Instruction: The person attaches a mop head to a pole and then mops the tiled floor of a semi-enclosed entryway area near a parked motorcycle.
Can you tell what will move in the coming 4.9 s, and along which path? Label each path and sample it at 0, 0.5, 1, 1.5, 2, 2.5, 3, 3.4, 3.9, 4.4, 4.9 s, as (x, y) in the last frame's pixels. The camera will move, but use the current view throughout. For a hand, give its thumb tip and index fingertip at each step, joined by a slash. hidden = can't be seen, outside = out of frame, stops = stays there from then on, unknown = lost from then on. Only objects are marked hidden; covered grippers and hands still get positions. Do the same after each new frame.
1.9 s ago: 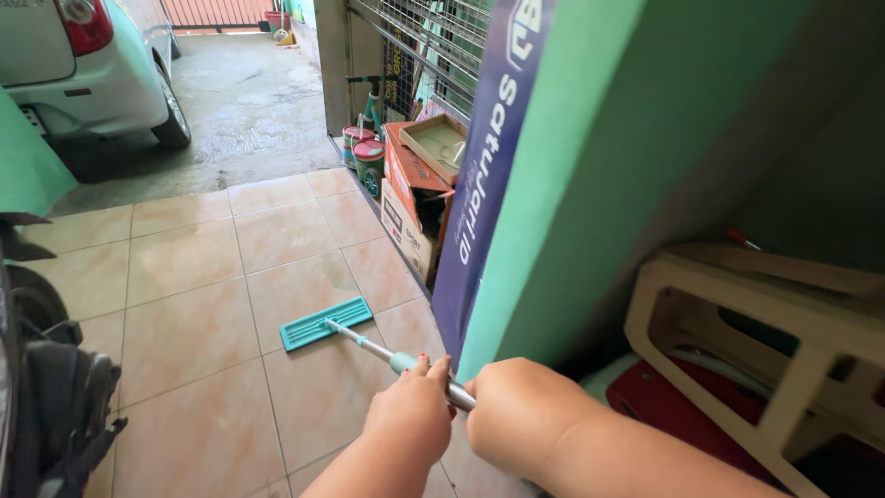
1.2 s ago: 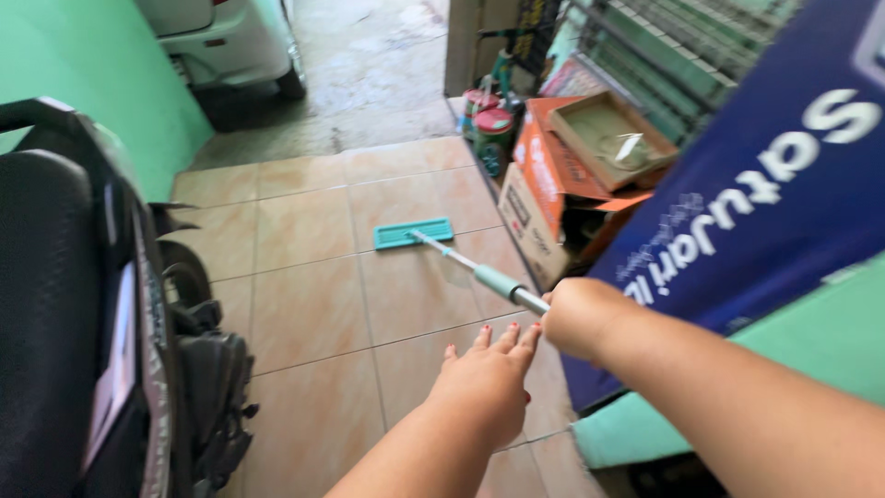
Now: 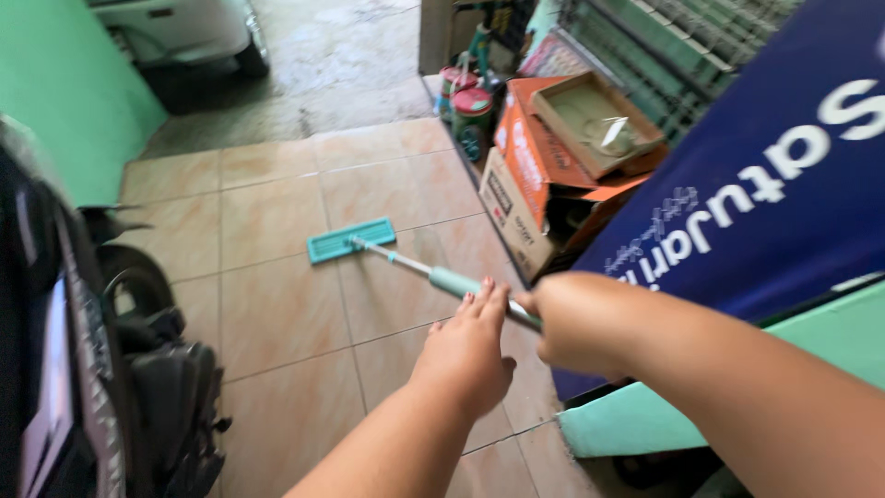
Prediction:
teal flat mop with metal pole: (353, 241) (335, 239) (270, 291) (269, 276) (532, 407) (595, 379) (527, 244) (529, 305) (481, 224) (533, 316) outside
left hand: (511, 369)/(504, 292) (483, 366)/(477, 283) (446, 359)/(437, 311) (436, 381)/(424, 294) outside/(811, 406) outside/(788, 380) (617, 434)/(655, 359) (696, 453)/(700, 370) (592, 391)/(602, 303) (659, 477)/(653, 368) outside
right hand: (558, 345)/(513, 307) (552, 363)/(504, 315) (541, 362)/(472, 331) (513, 347)/(454, 312) outside outside (702, 414)/(673, 393) outside/(847, 484) (670, 317)/(655, 325) outside/(757, 496) unknown

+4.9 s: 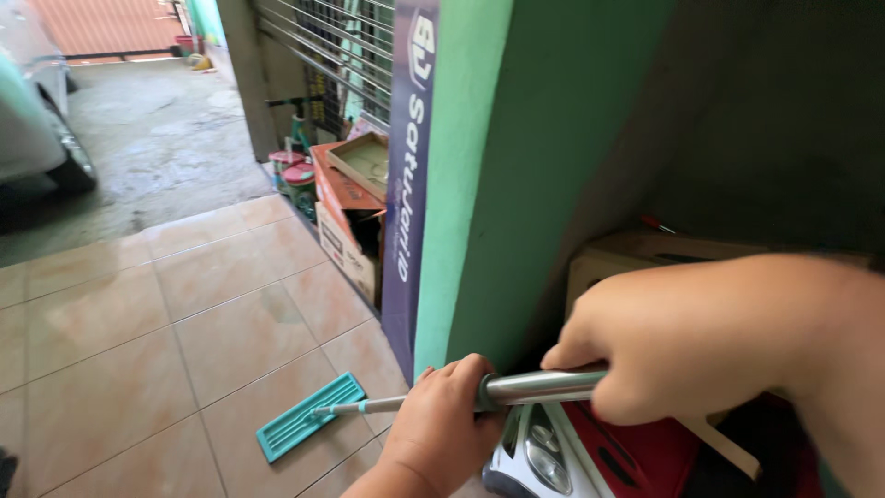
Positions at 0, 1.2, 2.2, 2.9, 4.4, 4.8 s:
teal flat mop with metal pole: (312, 416) (321, 406) outside outside outside outside
left hand: (499, 413)/(488, 384) (454, 446)/(484, 409) outside outside outside outside
right hand: (620, 398)/(564, 401) (573, 473)/(520, 450) outside outside outside outside

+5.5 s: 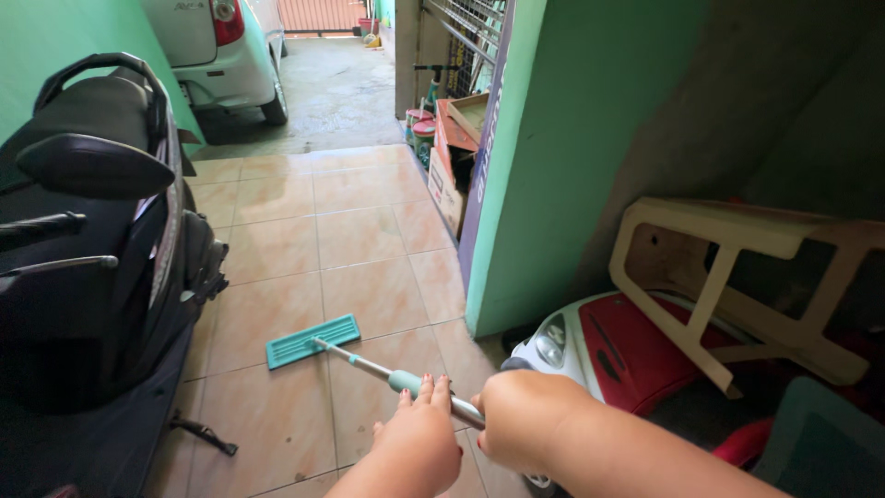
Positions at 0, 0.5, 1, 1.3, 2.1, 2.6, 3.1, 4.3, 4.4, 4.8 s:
teal flat mop with metal pole: (315, 342) (308, 453) (231, 393) (288, 422) (270, 385) (206, 485) (277, 479) (351, 419) (378, 433) (422, 391)
left hand: (455, 452)/(439, 378) (547, 424)/(530, 387) (391, 476)/(370, 431) (511, 456)/(499, 376) outside/(401, 443) outside outside/(483, 492) outside/(515, 439) outside/(586, 456) (595, 481)/(601, 422)
right hand: (486, 446)/(480, 432) (672, 434)/(598, 408) outside (596, 476)/(570, 454) outside outside outside outside outside outside

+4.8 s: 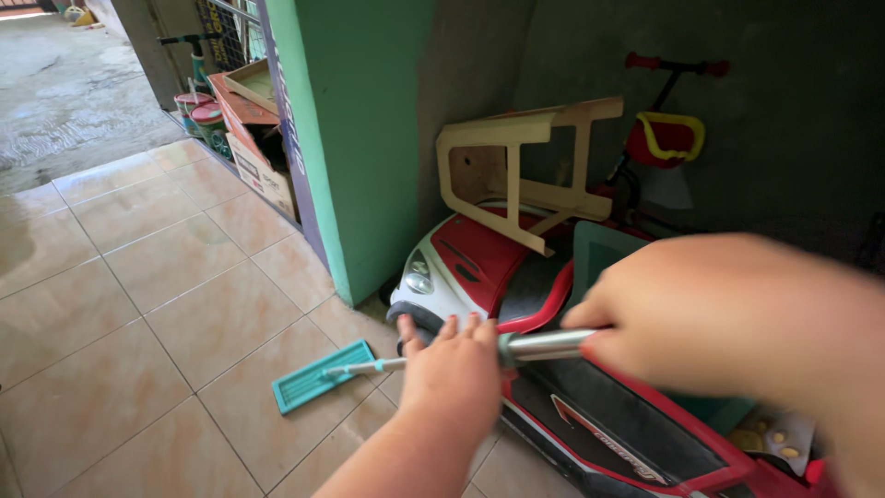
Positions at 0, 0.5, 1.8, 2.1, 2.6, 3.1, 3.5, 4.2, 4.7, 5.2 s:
teal flat mop with metal pole: (325, 375) (227, 309) outside outside outside outside outside outside outside outside
left hand: (494, 365)/(482, 321) (386, 416)/(375, 348) (440, 489)/(403, 447) outside/(459, 466) outside outside outside outside outside outside
right hand: (601, 355)/(587, 350) (393, 375)/(389, 359) (601, 462)/(488, 457) outside outside outside outside outside outside outside

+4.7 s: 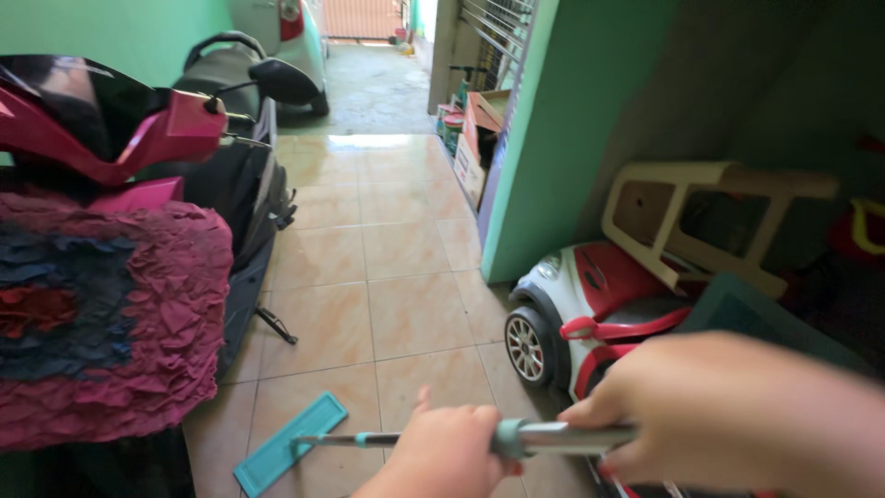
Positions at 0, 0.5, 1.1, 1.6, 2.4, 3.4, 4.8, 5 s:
teal flat mop with metal pole: (292, 444) (264, 415) (269, 496) (234, 402) (219, 419) (236, 399) outside outside
left hand: (500, 462)/(481, 444) (425, 456)/(396, 409) (469, 468)/(452, 424) (386, 458)/(374, 405) (413, 431)/(406, 417) (408, 406)/(406, 399) (430, 451)/(408, 433) (449, 450)/(428, 425)
right hand: (625, 477)/(575, 431) (502, 472)/(465, 442) (551, 450)/(538, 432) (439, 451)/(435, 432) (463, 407)/(484, 398) (457, 377)/(492, 376) (478, 437)/(510, 424) (509, 427)/(550, 424)

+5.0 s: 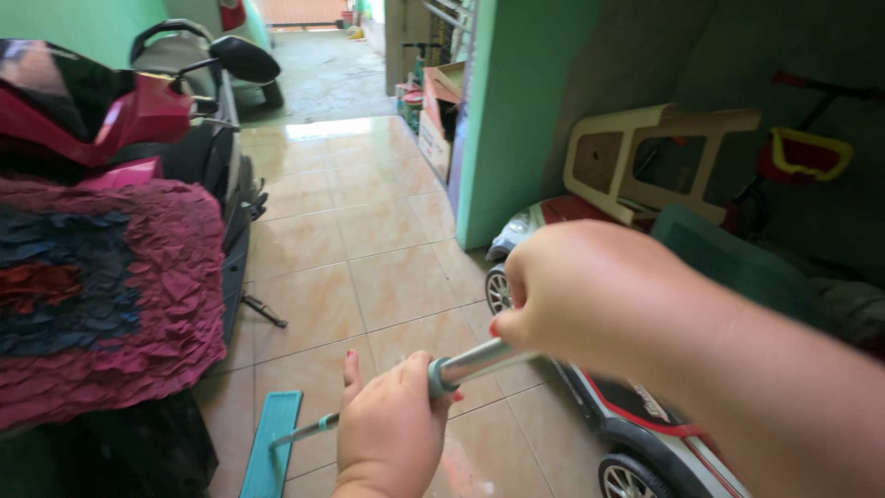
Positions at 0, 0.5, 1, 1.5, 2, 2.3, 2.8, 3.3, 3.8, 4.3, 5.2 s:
teal flat mop with metal pole: (272, 444) (280, 430) (443, 370) (377, 293) (436, 282) (422, 265) (406, 238) (445, 223) (447, 176) (451, 189) (411, 147)
left hand: (449, 387)/(429, 368) (448, 431)/(431, 386) (586, 413)/(586, 377) (479, 401)/(475, 339) (605, 357)/(638, 345) (565, 343)/(595, 340) (481, 344)/(487, 314) (558, 278)/(565, 266) (523, 243)/(529, 224) (565, 207)/(560, 207) (468, 201)/(476, 172)
right hand: (505, 336)/(539, 333) (539, 432)/(543, 421) (731, 410)/(771, 416) (516, 379)/(535, 388) (732, 360)/(757, 383) (657, 330)/(675, 354) (498, 337)/(516, 353) (606, 243)/(606, 253) (544, 226)/(544, 231) (592, 184)/(595, 198) (502, 159)/(509, 169)

